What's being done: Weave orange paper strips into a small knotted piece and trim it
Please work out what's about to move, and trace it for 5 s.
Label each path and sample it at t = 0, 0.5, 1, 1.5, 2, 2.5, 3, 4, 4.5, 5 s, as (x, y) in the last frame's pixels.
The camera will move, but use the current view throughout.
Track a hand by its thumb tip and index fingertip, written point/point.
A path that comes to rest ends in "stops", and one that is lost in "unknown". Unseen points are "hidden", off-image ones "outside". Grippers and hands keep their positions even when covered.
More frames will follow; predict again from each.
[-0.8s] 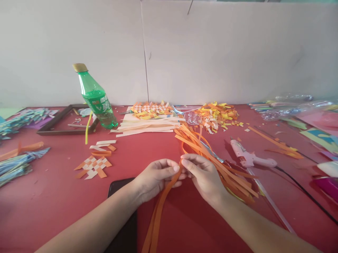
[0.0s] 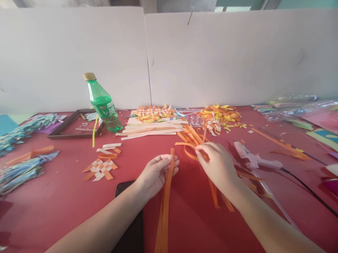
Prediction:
bunch of long orange paper strips: (166, 197) (166, 197) (165, 196) (166, 196) (165, 199) (161, 202) (160, 206) stops
left hand: (173, 156)/(170, 159) (172, 154)/(168, 158) (170, 153)/(167, 156) (167, 152)/(165, 155) (170, 153)/(167, 157) (179, 161)/(174, 164) (184, 167)/(180, 170) stops
right hand: (200, 151)/(196, 152) (172, 181)/(175, 183) (173, 180)/(174, 174) (195, 168)/(195, 171) (170, 176)/(177, 186) (187, 157)/(186, 152) (185, 161)/(184, 158) (186, 164)/(181, 161) stops

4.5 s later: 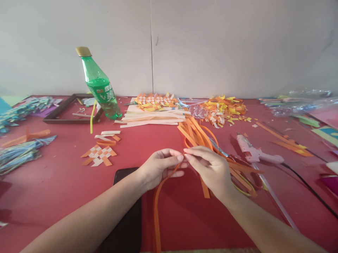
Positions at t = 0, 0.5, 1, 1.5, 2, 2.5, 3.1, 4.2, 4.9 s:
bunch of long orange paper strips: (157, 194) (157, 194) (159, 191) (163, 192) (161, 198) (161, 196) (161, 199) (169, 197) (169, 197)
left hand: (185, 157)/(180, 158) (185, 157)/(180, 158) (176, 150)/(175, 151) (172, 144)/(172, 146) (188, 159)/(182, 160) (178, 148)/(174, 152) (185, 158)/(181, 160) (182, 150)/(176, 153) (181, 150)/(177, 153)
right hand: (187, 154)/(183, 152) (186, 155)/(182, 153) (195, 149)/(192, 145) (179, 164)/(176, 163) (192, 147)/(190, 149) (247, 137)/(251, 137) (196, 147)/(196, 149) (181, 157)/(186, 155) (181, 156)/(185, 159)

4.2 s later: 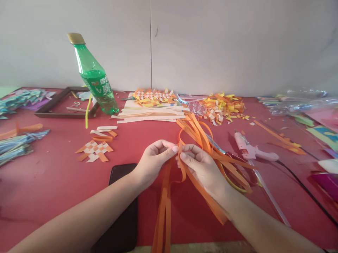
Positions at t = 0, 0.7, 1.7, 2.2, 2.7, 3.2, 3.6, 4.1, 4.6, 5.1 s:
bunch of long orange paper strips: (166, 193) (166, 193) (164, 196) (164, 196) (164, 196) (163, 196) (162, 197) (162, 193) (195, 159) (174, 170)
left hand: (179, 146)/(174, 150) (179, 146)/(175, 149) (185, 155)/(179, 156) (185, 155)/(180, 157) (184, 155)/(180, 157) (185, 155)/(180, 157) (185, 155)/(183, 159) (190, 161)/(194, 173) (196, 171)/(197, 185) (174, 146)/(191, 163)
right hand: (179, 153)/(183, 152) (178, 153)/(183, 155) (185, 150)/(184, 153) (186, 151)/(185, 148) (186, 153)/(182, 152) (187, 153)/(184, 152) (187, 153)/(187, 155) (199, 139)/(199, 141) (236, 101)/(237, 104) (186, 115)/(188, 119)

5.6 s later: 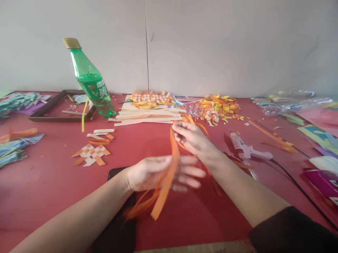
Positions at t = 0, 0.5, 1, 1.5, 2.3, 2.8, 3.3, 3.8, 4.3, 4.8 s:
bunch of long orange paper strips: (170, 172) (176, 179) (181, 182) (183, 186) (168, 187) (167, 188) (168, 188) (169, 189) stops
left hand: (174, 159)/(199, 165) (170, 211)/(197, 197) (183, 197)/(194, 206) (172, 158)/(178, 155) (165, 141)/(166, 145) (166, 143)/(165, 145) (165, 143)/(167, 144) (166, 144)/(165, 146) (165, 143)/(164, 144) (164, 141)/(162, 143)
right hand: (171, 126)/(173, 129) (170, 134)/(171, 136) (176, 132)/(176, 133) (176, 131)/(174, 132) (166, 133)/(168, 135) (166, 136)/(166, 133) (167, 138)/(165, 136) (169, 133)/(169, 134) (199, 123)/(199, 128) (194, 112)/(193, 114)

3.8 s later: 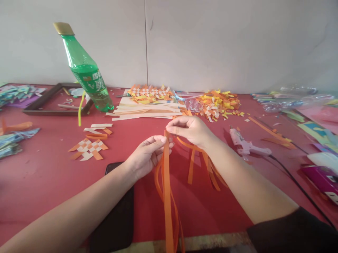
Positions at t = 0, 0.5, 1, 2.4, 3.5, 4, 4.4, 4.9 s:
bunch of long orange paper strips: (167, 183) (168, 182) (169, 182) (168, 180) (163, 183) (161, 184) stops
right hand: (168, 127)/(168, 128) (199, 118)/(199, 123) (194, 106)/(193, 108) (164, 128)/(165, 128) (166, 134)/(168, 135) (166, 136)/(169, 137) (167, 133)/(166, 132) (168, 134)/(163, 134)

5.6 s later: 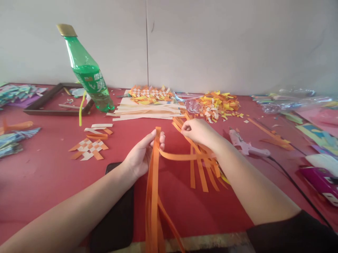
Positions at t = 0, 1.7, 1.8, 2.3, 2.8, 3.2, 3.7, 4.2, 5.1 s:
right hand: (179, 133)/(183, 133) (155, 137)/(163, 148) (160, 131)/(164, 136) (164, 129)/(160, 122) (163, 130)/(161, 128) (163, 132)/(162, 129) (164, 130)/(163, 130) (163, 132)/(158, 130) (192, 120)/(195, 123)

